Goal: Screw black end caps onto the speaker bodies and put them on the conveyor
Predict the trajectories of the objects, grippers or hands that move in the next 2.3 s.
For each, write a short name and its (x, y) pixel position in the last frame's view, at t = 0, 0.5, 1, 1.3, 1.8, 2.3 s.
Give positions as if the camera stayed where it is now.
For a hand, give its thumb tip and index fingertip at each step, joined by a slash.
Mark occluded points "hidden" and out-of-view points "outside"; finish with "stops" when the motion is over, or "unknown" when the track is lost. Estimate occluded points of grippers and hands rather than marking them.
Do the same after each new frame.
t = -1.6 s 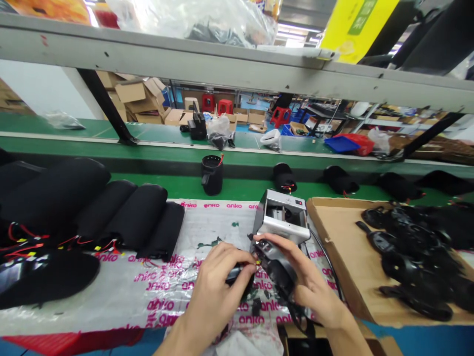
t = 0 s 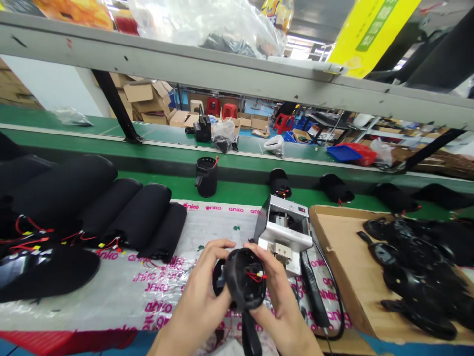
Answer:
black fabric-covered speaker body: (222, 278) (231, 282) (229, 285) (231, 283) stops
black end cap with strap: (245, 278) (233, 276) stops
left hand: (229, 271)/(233, 264) (217, 256)/(232, 245) (209, 271)/(214, 265) (216, 251)/(220, 255) (219, 251)/(236, 252) (235, 246)/(251, 262)
right hand: (252, 297)/(255, 250) (236, 299)/(252, 250) (245, 295)/(249, 261) (246, 292)/(247, 261) (249, 294)/(249, 262) (255, 292)/(254, 268)

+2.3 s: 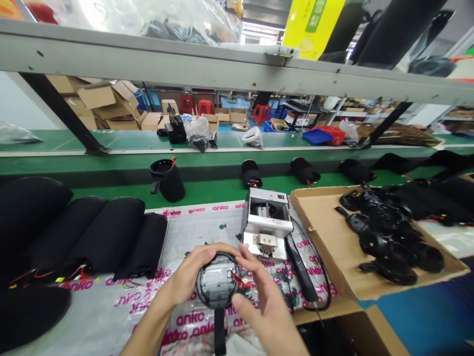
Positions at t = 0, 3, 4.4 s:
black fabric-covered speaker body: (218, 284) (219, 290) (226, 294)
black end cap with strap: (218, 281) (220, 286) (228, 289)
black electric screwdriver: (301, 270) hidden (260, 240)
left hand: (217, 248)/(237, 259) (217, 248)/(241, 267) (244, 304)/(206, 266)

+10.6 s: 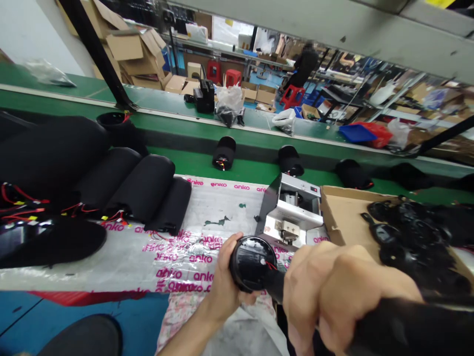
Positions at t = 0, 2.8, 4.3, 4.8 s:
black fabric-covered speaker body: (252, 266) (237, 181) (248, 146) (248, 146)
black end cap with strap: (253, 263) (239, 158) (251, 128) (251, 128)
black electric screwdriver: (363, 321) (366, 265) (319, 264) (319, 264)
black fabric-covered speaker body: (224, 153) (224, 153) (219, 173) (244, 258)
black end cap with strap: hidden hidden (372, 295) (273, 272)
left hand: (261, 294)/(233, 243) (240, 174)/(224, 159) (220, 179)/(207, 133) (240, 274)/(242, 237)
right hand: (369, 308)/outside (424, 240)/(355, 236) (363, 282)/(341, 279) (275, 273)/(266, 253)

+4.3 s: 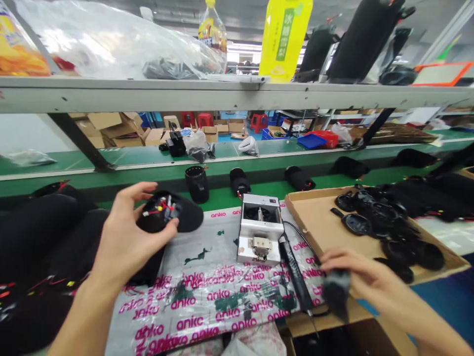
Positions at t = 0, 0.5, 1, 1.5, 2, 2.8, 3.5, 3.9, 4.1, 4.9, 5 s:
black fabric-covered speaker body: (169, 215) (213, 287) (216, 285) (218, 283) (219, 283) (216, 286) (218, 290) (217, 293) (219, 289) (221, 291) (221, 292)
black end cap with strap: (336, 289) (260, 296) (263, 295) (248, 256) (244, 259) (237, 268) (220, 285) (218, 288) (218, 284) (221, 286) (221, 287)
left hand: (177, 217)/(158, 185) (217, 307)/(206, 265) (213, 285)/(211, 292) (224, 273)/(225, 276) (223, 274)/(225, 278) (226, 278)/(225, 280) (220, 289)/(217, 265) (198, 290)/(206, 264) (201, 279)/(211, 260) (209, 258)/(223, 259) (208, 259)/(227, 258)
right hand: (326, 278)/(310, 281) (262, 296)/(249, 277) (258, 302)/(251, 275) (264, 254)/(244, 234) (257, 268)/(238, 235) (246, 289)/(233, 243) (212, 333)/(213, 256) (212, 331)/(211, 256) (227, 307)/(232, 252) (239, 293)/(239, 266) (239, 293)/(239, 267)

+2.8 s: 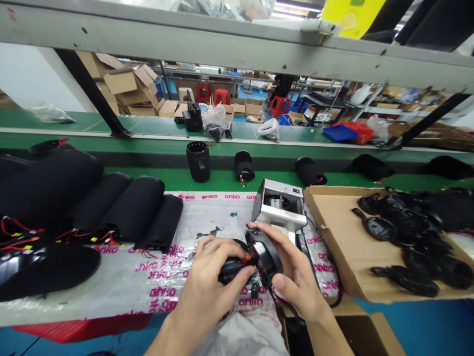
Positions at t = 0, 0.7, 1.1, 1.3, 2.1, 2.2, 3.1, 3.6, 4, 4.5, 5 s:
black electric screwdriver: (307, 259) (307, 259) (307, 259) (307, 259) (307, 259) (307, 259) (307, 259) (307, 259) (307, 269) (400, 272) (329, 225)
black fabric-covered speaker body: (233, 265) (231, 268) (231, 271) (233, 267) (236, 270) (236, 270) (238, 276) (234, 270) stops
black end cap with strap: (264, 254) (238, 266) (235, 268) (235, 263) (237, 266) (237, 267) (237, 287) (235, 267) stops
left hand: (245, 260)/(246, 262) (235, 268)/(234, 245) (215, 266)/(222, 242) (217, 256)/(227, 239) (228, 237)/(240, 241) (226, 238)/(244, 240) (218, 265)/(236, 250) (237, 236)/(248, 245) (238, 237)/(256, 254) stops
right hand: (275, 277)/(259, 227) (229, 309)/(237, 237) (227, 305)/(232, 236) (243, 287)/(251, 235) (254, 275)/(255, 250) (255, 275)/(255, 251) (257, 295)/(256, 269) (256, 270)/(252, 253) (299, 247)/(305, 241) outside/(429, 269) (364, 233)/(292, 223)

